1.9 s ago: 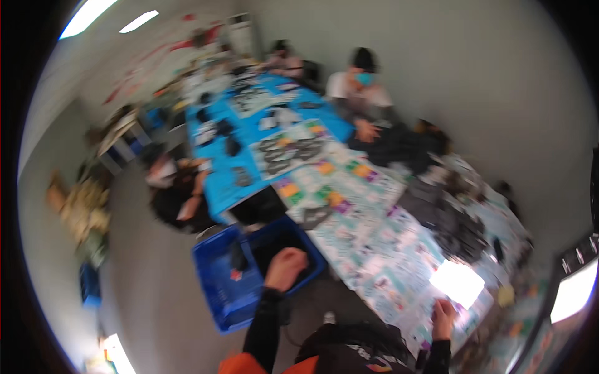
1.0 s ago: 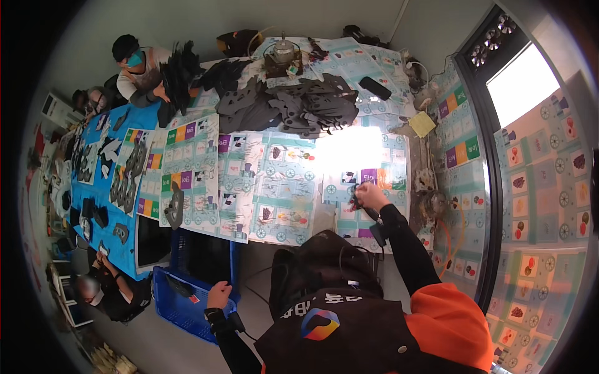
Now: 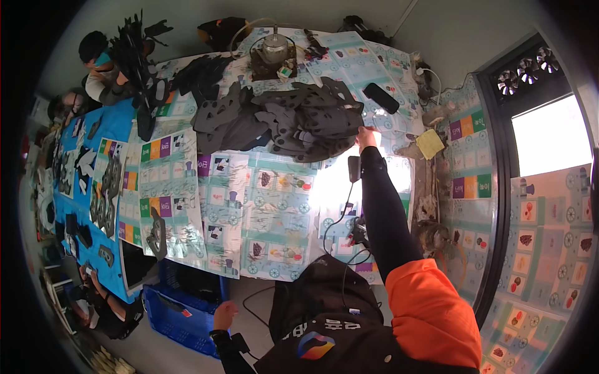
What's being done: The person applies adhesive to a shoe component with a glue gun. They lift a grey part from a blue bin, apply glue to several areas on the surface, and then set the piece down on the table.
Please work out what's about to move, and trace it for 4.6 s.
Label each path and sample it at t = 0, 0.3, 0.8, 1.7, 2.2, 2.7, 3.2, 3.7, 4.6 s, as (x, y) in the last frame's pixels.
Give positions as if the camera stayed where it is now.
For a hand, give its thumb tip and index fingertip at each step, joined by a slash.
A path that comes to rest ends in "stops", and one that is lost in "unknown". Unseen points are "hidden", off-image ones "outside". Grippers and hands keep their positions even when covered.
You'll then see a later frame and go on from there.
grey shoe part with cutouts: (339, 122) (354, 129) (279, 242) (285, 244) (282, 245) (282, 245) (282, 244) (282, 245) hidden
black and red glue gun: (358, 233) (358, 233) (358, 233) (322, 252) (288, 262) (287, 260) (287, 260) (286, 262) (294, 265)
left hand: (234, 305)/(233, 303) (227, 284)/(226, 281) (277, 254)/(273, 249) (272, 254)/(267, 247) stops
right hand: (359, 123)/(360, 127) (380, 134)/(380, 134) (300, 265)/(295, 260) (337, 261)/(326, 250) (300, 266)/(296, 259) (300, 265)/(295, 256) (300, 265)/(296, 257) (300, 268)/(297, 261) (306, 272)/(305, 266)

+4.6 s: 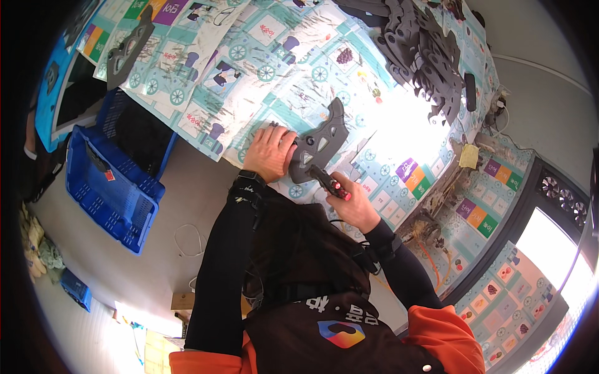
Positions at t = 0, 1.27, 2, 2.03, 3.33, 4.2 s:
black and red glue gun: (328, 182) (347, 171) (355, 162) (355, 162) (354, 156) (347, 161)
right hand: (331, 197)/(331, 188) (346, 186)/(346, 175) (350, 176)/(353, 163) (350, 176)/(353, 162) (348, 170)/(350, 157) (344, 176)/(345, 166)

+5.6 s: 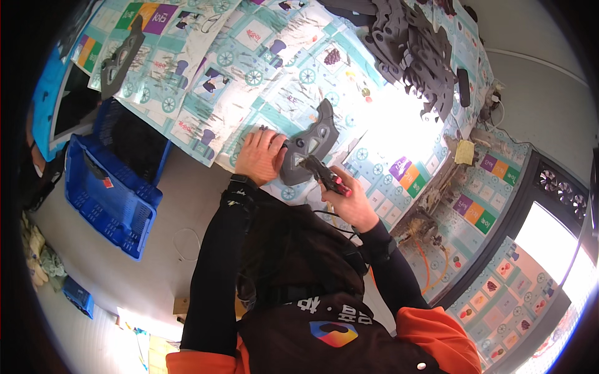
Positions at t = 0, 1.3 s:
grey shoe part with cutouts: (311, 145) (162, 79)
black and red glue gun: (326, 176) (376, 190)
left hand: (283, 150)/(283, 137) (107, 99)/(99, 106)
right hand: (327, 193)/(326, 180) (370, 202)/(383, 188)

